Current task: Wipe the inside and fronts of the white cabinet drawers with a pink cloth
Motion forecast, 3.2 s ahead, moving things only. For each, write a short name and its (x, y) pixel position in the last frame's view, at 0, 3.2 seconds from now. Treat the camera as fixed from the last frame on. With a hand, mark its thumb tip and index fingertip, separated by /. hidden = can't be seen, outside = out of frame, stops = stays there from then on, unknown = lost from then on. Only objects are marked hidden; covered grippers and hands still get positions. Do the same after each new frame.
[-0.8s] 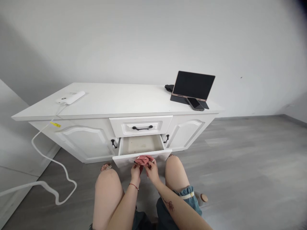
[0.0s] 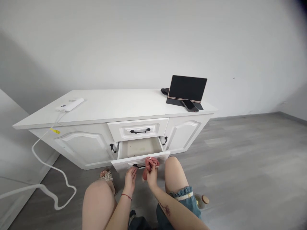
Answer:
pink cloth: (151, 165) (182, 157)
white middle drawer with black handle: (141, 158) (141, 143)
left hand: (133, 169)/(133, 167) (140, 152)/(139, 151)
right hand: (148, 169)/(150, 162) (183, 156)/(183, 155)

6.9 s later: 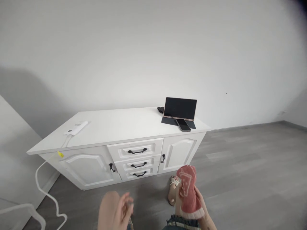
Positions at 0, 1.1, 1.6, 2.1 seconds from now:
pink cloth: (189, 190) (183, 184) (194, 186) (159, 151)
white top drawer with black handle: (136, 149) (136, 158) (137, 171) (137, 178)
left hand: (131, 194)/(129, 187) (136, 164)/(133, 170) (135, 182)/(134, 182) (136, 191)/(133, 191)
right hand: (188, 184)/(182, 182) (183, 178)/(178, 177) (187, 178)/(187, 179) (158, 153)/(155, 149)

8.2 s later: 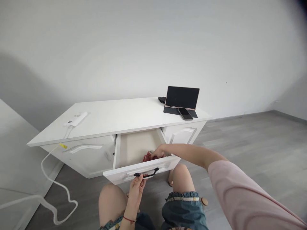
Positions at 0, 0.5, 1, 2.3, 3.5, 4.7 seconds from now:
pink cloth: (151, 157) (116, 163) (130, 163) (161, 172) (165, 176) (146, 173)
right hand: (154, 161)/(151, 160) (131, 167)/(121, 161) (141, 168)/(135, 163) (170, 173)/(166, 173) (171, 177)/(169, 177) (154, 175)/(153, 175)

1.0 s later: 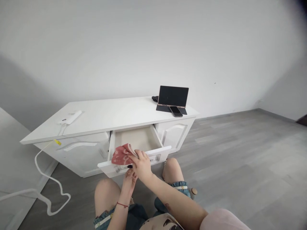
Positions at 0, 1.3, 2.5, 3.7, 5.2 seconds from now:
pink cloth: (123, 155) (154, 164) (157, 168) (139, 165) (153, 164)
right hand: (133, 159)/(128, 155) (162, 165)/(158, 165) (162, 168)/(161, 169) (146, 166)/(146, 166) (147, 167)/(151, 162)

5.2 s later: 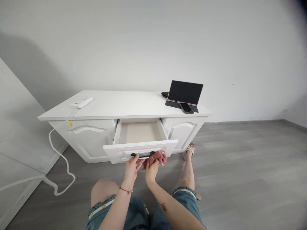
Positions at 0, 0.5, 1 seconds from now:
pink cloth: (156, 158) (165, 162) (115, 146)
left hand: (140, 154)/(138, 158) (133, 160)/(133, 159) (134, 160)/(136, 157)
right hand: (150, 160)/(155, 156) (160, 165)/(162, 157) (123, 155)/(117, 149)

